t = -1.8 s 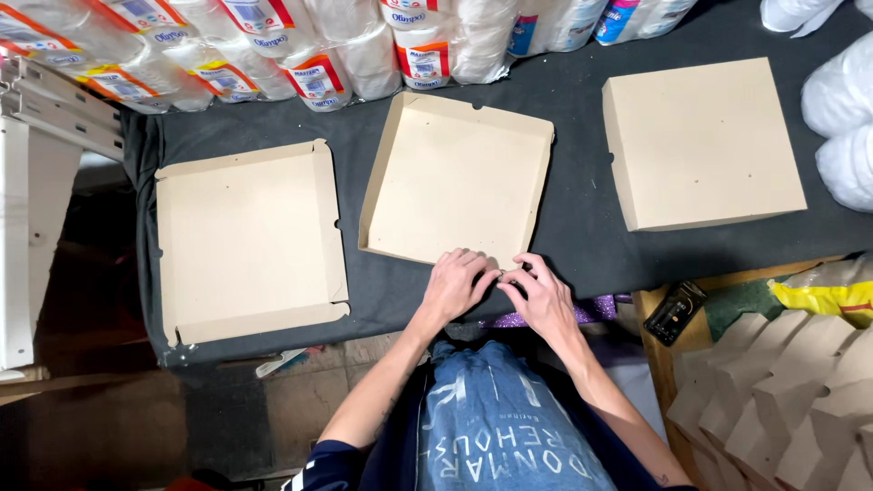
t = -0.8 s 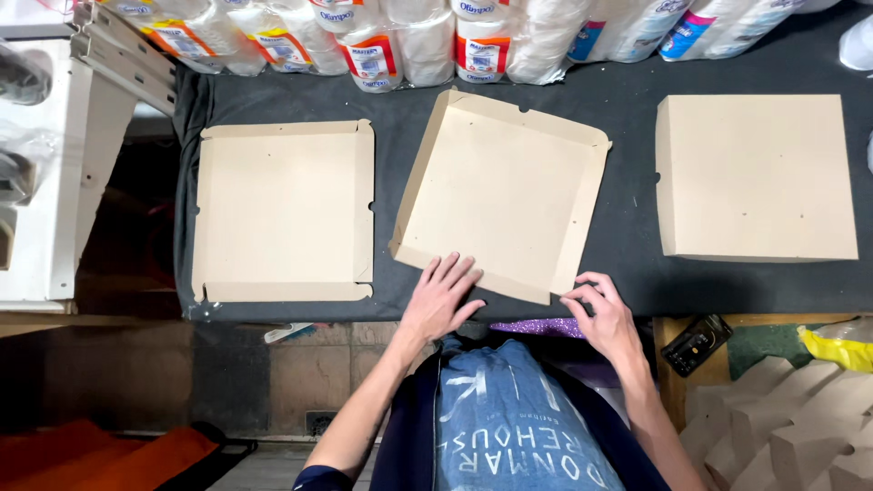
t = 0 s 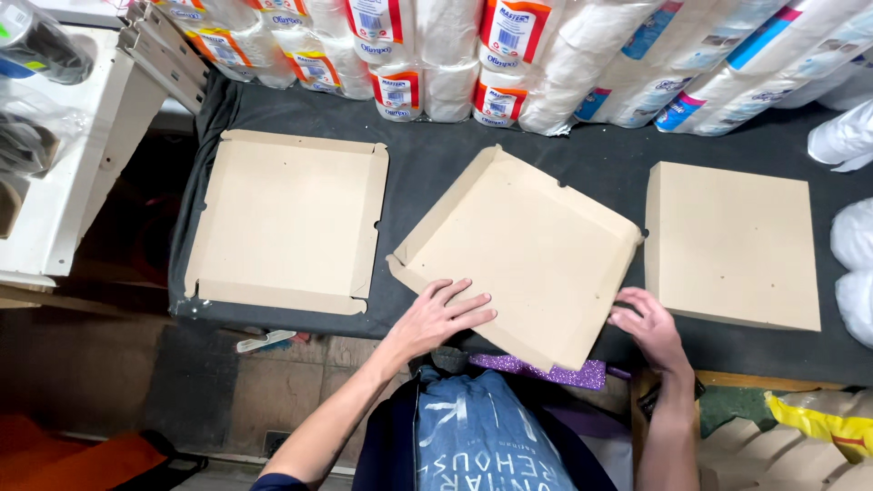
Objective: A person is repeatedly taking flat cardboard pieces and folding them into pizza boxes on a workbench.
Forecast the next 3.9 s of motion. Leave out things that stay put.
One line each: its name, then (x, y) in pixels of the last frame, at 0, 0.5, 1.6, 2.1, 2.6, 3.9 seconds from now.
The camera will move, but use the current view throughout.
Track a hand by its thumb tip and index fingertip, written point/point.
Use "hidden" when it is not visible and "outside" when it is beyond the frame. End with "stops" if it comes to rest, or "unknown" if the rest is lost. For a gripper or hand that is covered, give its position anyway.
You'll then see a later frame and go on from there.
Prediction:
brown cardboard pizza box tray: (516, 256) (469, 252) (291, 225) (292, 224) (296, 223) (304, 224)
left hand: (468, 323)/(493, 312) (374, 318)/(342, 280) (206, 279)/(185, 272) (205, 278)/(183, 272) (214, 270)/(205, 239) (239, 218)/(208, 217)
right hand: (614, 320)/(624, 289) (537, 287)/(564, 295) (341, 255)/(378, 211) (343, 257)/(380, 216) (341, 278)/(376, 231) (353, 260)/(372, 223)

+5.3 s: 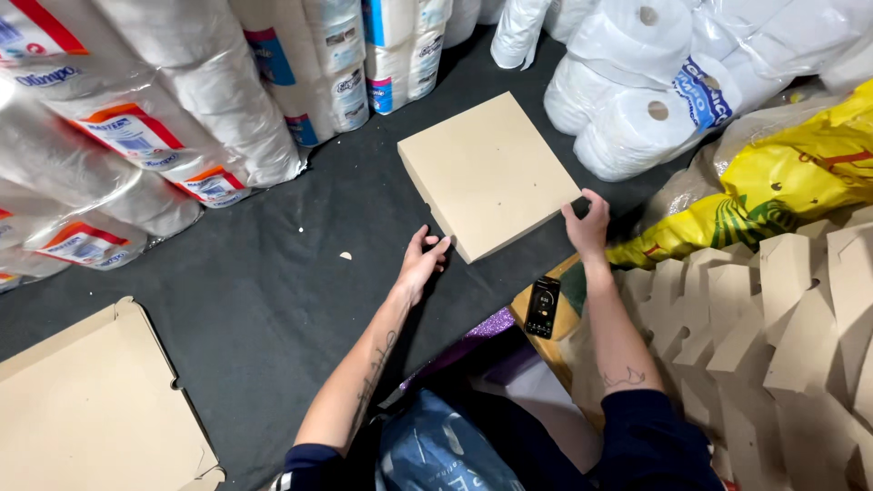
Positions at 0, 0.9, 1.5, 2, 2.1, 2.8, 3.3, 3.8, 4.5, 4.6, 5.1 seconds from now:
brown cardboard pizza box tray: (488, 175) (405, 242) (251, 334) (241, 335) (239, 335) (249, 330) (272, 323) (250, 317) (264, 326) (275, 319) (239, 326)
left hand: (449, 238)/(425, 230) (325, 279)/(336, 288) (162, 389)/(177, 353) (338, 354)/(329, 341) (367, 358)/(353, 352) (368, 354)/(357, 366) (281, 420)/(272, 402) (362, 367)/(354, 368) (339, 400)/(329, 382) (295, 432)/(292, 394) (353, 377)/(334, 376)
right hand: (562, 206)/(582, 193) (487, 210)/(483, 214) (403, 266)/(387, 241) (390, 333)/(378, 310) (386, 352)/(382, 341) (385, 352)/(385, 350) (423, 301)/(422, 299) (371, 368)/(371, 363) (411, 344)/(412, 340) (424, 324)/(424, 321) (371, 384)/(369, 376)

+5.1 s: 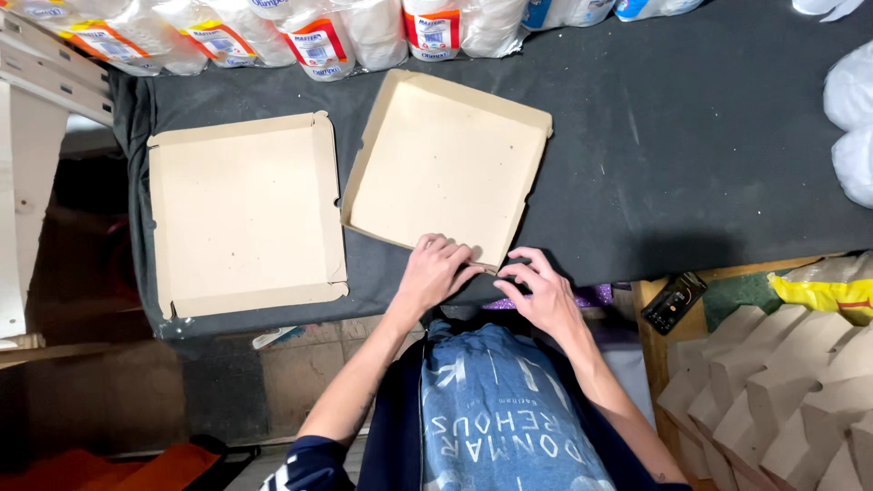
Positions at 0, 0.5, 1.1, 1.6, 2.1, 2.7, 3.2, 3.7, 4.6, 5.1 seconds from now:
brown cardboard pizza box tray: (447, 168) (444, 174) (466, 180) (449, 170) (452, 174) (471, 182) (466, 186) (496, 258) (207, 219) (214, 226)
left hand: (482, 270)/(465, 261) (495, 262)/(488, 266) (403, 284)/(400, 263) (496, 264)/(486, 267) (496, 271)/(486, 273) (427, 304)/(424, 270) (470, 278)/(479, 256) (371, 320)/(390, 303) (151, 292)/(130, 288) (154, 295)/(135, 294)
right hand: (500, 284)/(501, 276) (503, 268)/(503, 267) (573, 239)/(574, 235) (507, 275)/(509, 271) (526, 276)/(528, 273) (587, 243)/(585, 241) (592, 252)/(586, 245) (535, 211)/(533, 206) (309, 221)/(336, 188) (310, 262)/(331, 203)

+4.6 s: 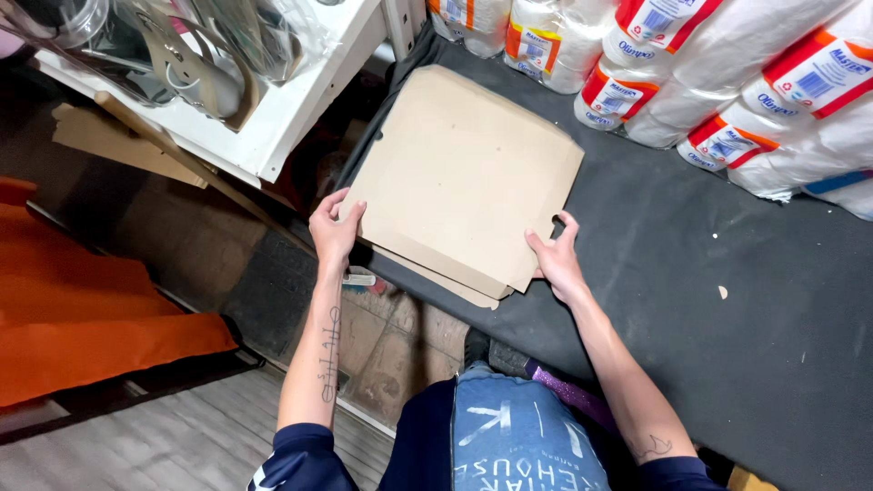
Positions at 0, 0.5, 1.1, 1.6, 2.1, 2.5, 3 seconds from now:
left hand: (365, 204)/(350, 191) (357, 206)/(342, 196) (361, 206)/(357, 181) (404, 163)/(376, 158) (416, 168)/(393, 143) (528, 250)/(517, 211) (818, 488)/(821, 468)
right hand: (527, 231)/(559, 216) (502, 263)/(545, 225) (497, 265)/(532, 235) (507, 244)/(534, 244) (517, 245)/(537, 239) (649, 397)/(649, 394) outside

